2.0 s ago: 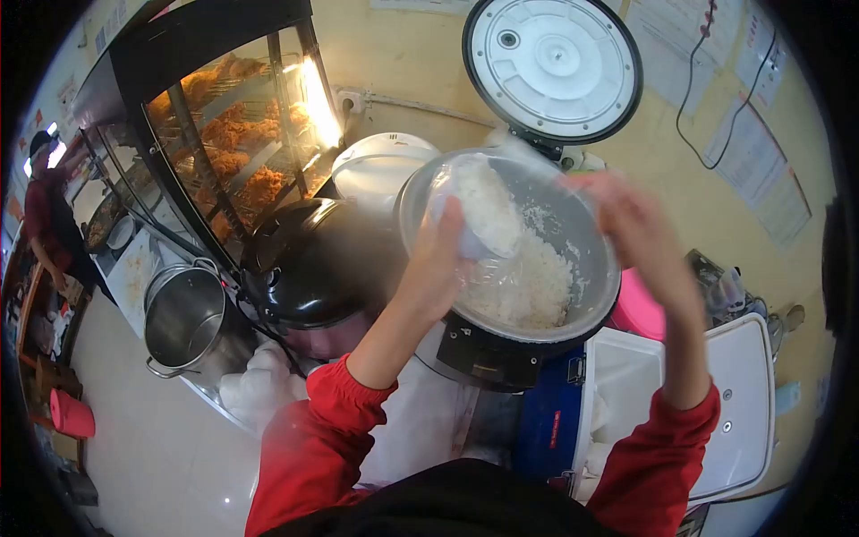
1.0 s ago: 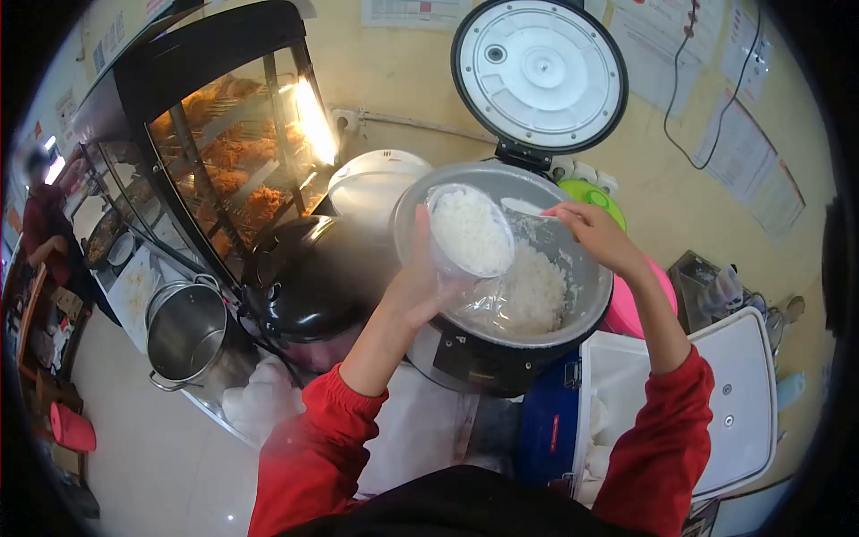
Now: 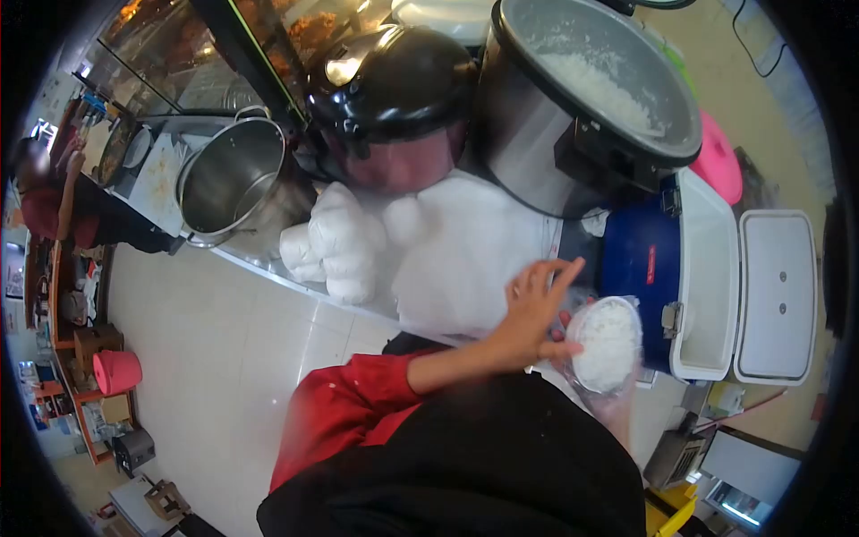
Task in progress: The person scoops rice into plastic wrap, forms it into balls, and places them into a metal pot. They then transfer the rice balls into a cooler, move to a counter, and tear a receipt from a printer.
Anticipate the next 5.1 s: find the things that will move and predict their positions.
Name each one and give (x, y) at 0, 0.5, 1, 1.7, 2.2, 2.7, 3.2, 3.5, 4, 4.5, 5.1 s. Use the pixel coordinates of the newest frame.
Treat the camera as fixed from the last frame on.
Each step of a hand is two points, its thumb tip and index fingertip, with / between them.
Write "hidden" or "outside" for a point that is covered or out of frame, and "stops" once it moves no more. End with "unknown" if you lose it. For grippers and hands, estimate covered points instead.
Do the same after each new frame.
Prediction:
plastic-lined bowl mold: (604, 345) (495, 253) (477, 261) (573, 245) (570, 253) stops
white rice ball: (607, 344) hidden hidden (466, 268) stops
left hand: (583, 348)/(577, 270) (481, 316)/(441, 255) unknown
right hand: (628, 326)/(591, 309) (481, 258)/(494, 237) (465, 267)/(464, 257) (521, 273)/(533, 248) (481, 302)/(492, 270) (478, 302)/(489, 259) (481, 270)/(494, 253) (491, 272)/(500, 255) (491, 282)/(488, 261) (505, 285)/(494, 258) (515, 292)/(514, 264)

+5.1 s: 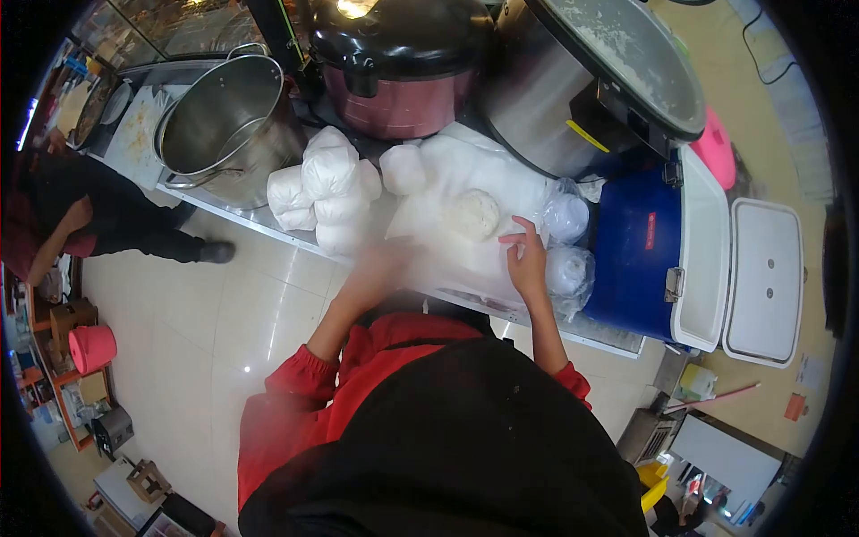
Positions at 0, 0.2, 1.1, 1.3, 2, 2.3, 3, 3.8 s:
white wrapping paper sheet: (468, 223) (468, 223) (468, 223) (468, 223) (469, 232) (468, 249) (490, 204) (536, 179)
left hand: (403, 266)/(424, 251) (404, 265)/(425, 250) (404, 263)/(420, 249) (403, 263)/(420, 249) (402, 272)/(415, 262) (407, 251)/(411, 245) (450, 193)/(458, 165) (568, 231)/(580, 212)
right hand: (514, 248)/(515, 219) (520, 252)/(520, 222) (495, 266)/(494, 252) (502, 264)/(498, 249) (523, 301)/(520, 290) (533, 274)/(529, 277) (552, 223)/(549, 210) (679, 238)/(615, 166)

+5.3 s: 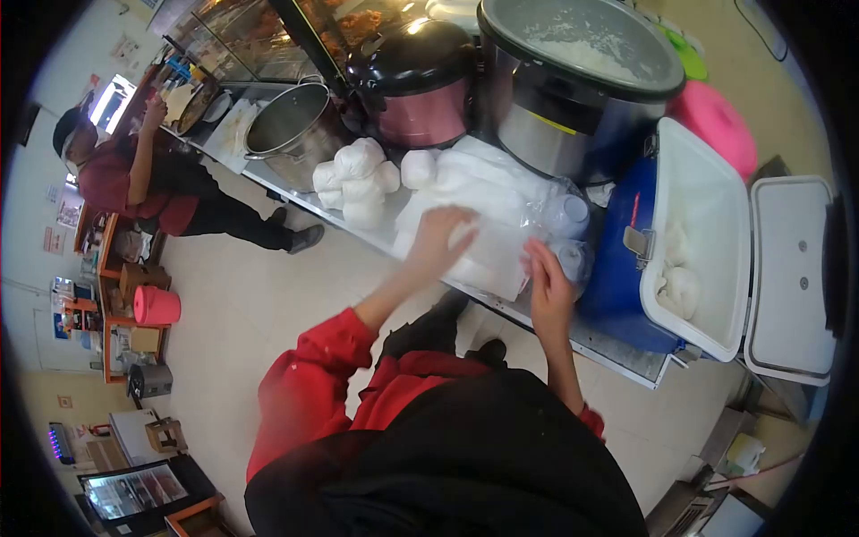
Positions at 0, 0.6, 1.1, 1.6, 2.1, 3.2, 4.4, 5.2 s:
white wrapping paper sheet: (486, 212) (482, 191) (480, 189) (453, 204) (453, 223) (470, 225) hidden hidden
white rice ball: hidden hidden hidden (455, 209) (453, 233) (472, 230) (459, 225) (388, 180)
left hand: (474, 238)/(475, 220) (453, 192)/(460, 170) (448, 192)/(459, 174) (448, 264)/(459, 228) (429, 254)/(445, 228) (450, 219)/(451, 199) (439, 245)/(439, 239) (361, 184)/(369, 136)
right hand: (536, 261)/(532, 245) (498, 196)/(513, 178) (499, 206)/(506, 186) (469, 194)/(477, 193) (461, 239)/(459, 215) (491, 231)/(502, 212) (439, 228)/(468, 212) (350, 191)/(369, 135)

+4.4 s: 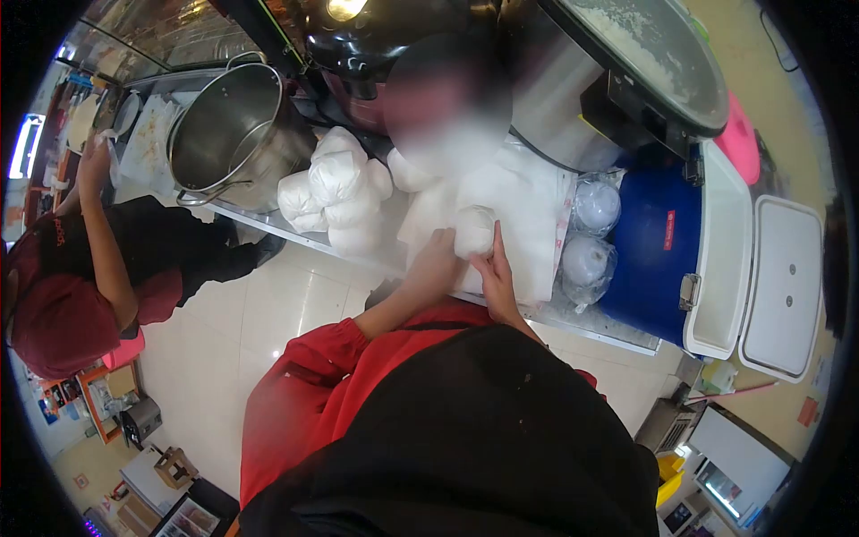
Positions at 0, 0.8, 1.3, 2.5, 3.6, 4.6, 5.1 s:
white rice ball: (474, 231) (471, 284) (230, 266) hidden (284, 188) (288, 186) (295, 188)
paper-wrapped rice ball: (337, 173) (337, 173) (337, 173) (337, 173) (328, 171) (299, 157) (305, 157)
left hand: (458, 262)/(455, 253) (493, 347)/(470, 238) (250, 312)/(182, 239) (245, 200)/(263, 160) (262, 188)/(277, 177) (269, 190)/(283, 163) (269, 198)/(292, 160)
right hand: (470, 256)/(492, 225) (449, 333)/(484, 249) (212, 335)/(227, 173) (276, 184)/(280, 174) (312, 178)/(334, 148) (285, 150)/(281, 148) (270, 97)/(275, 88)

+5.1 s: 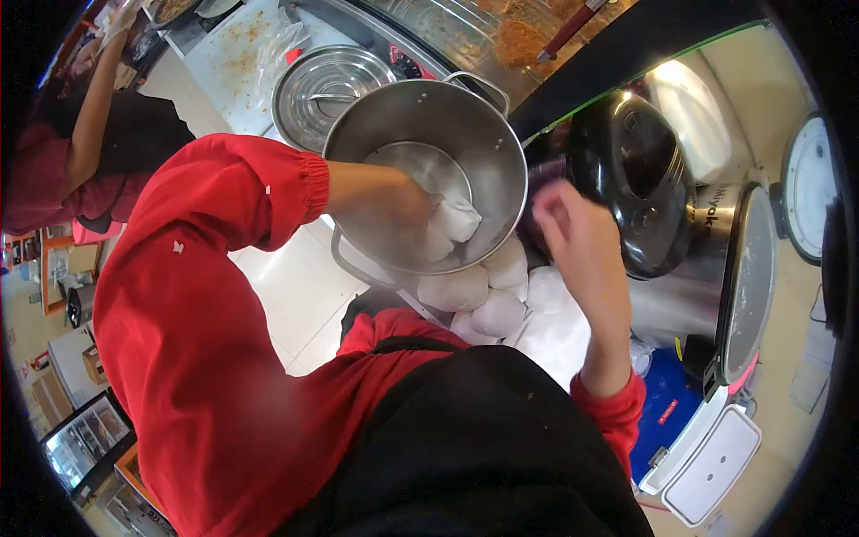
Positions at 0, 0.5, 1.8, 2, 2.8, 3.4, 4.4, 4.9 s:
paper-wrapped rice ball: (505, 262) (504, 253) (454, 186) (461, 197) (465, 196) (462, 193) stops
paper-wrapped rice ball: hidden hidden (501, 248) (501, 248) (499, 248) (492, 251) (361, 220) (366, 229)
left hand: (409, 253)/(435, 206) (411, 250)/(433, 202) (439, 256)/(436, 189) (431, 255)/(434, 180) (442, 230)/(436, 177) (413, 222)/(440, 182) (431, 183)/(423, 206) (437, 189)/(432, 205)
right hand: (538, 219)/(543, 206) (491, 274)/(513, 227) (460, 208)/(459, 158) (464, 213)/(460, 163) (501, 244)/(515, 218) (477, 263)/(489, 210) (379, 243)/(380, 198) (399, 242)/(390, 232)

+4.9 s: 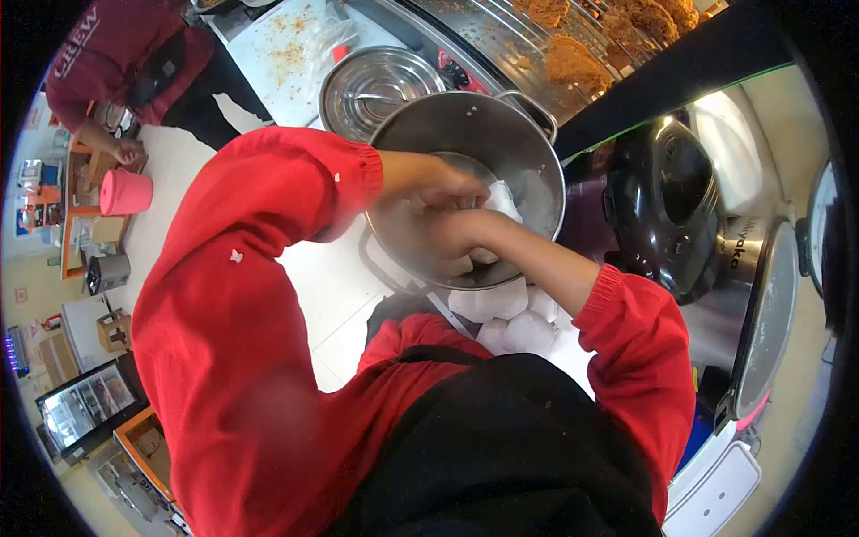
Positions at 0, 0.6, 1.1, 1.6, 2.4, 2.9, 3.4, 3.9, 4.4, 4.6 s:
paper-wrapped rice ball: (501, 201) (504, 210) (498, 212) (503, 224) stops
paper-wrapped rice ball: (487, 299) (489, 300) (505, 326) (448, 149) (439, 209) (443, 221) (438, 223) stops
left hand: (478, 198)/(470, 213) (484, 204)/(474, 218) (483, 202)/(473, 213) (484, 215)/(474, 215) (436, 227)/(422, 207) (444, 232)/(442, 206) (452, 222)/(447, 199) (452, 224)/(449, 198) (448, 217)/(442, 192) (449, 222)/(450, 192)
right hand: (435, 248)/(427, 236) (494, 299)/(512, 270) (490, 347)/(514, 291) (449, 165)/(451, 137) (451, 194)/(450, 176) (495, 217)/(489, 212) (496, 216)/(495, 213) (534, 345)/(562, 326) (512, 340)/(538, 316) (524, 358)/(555, 295)

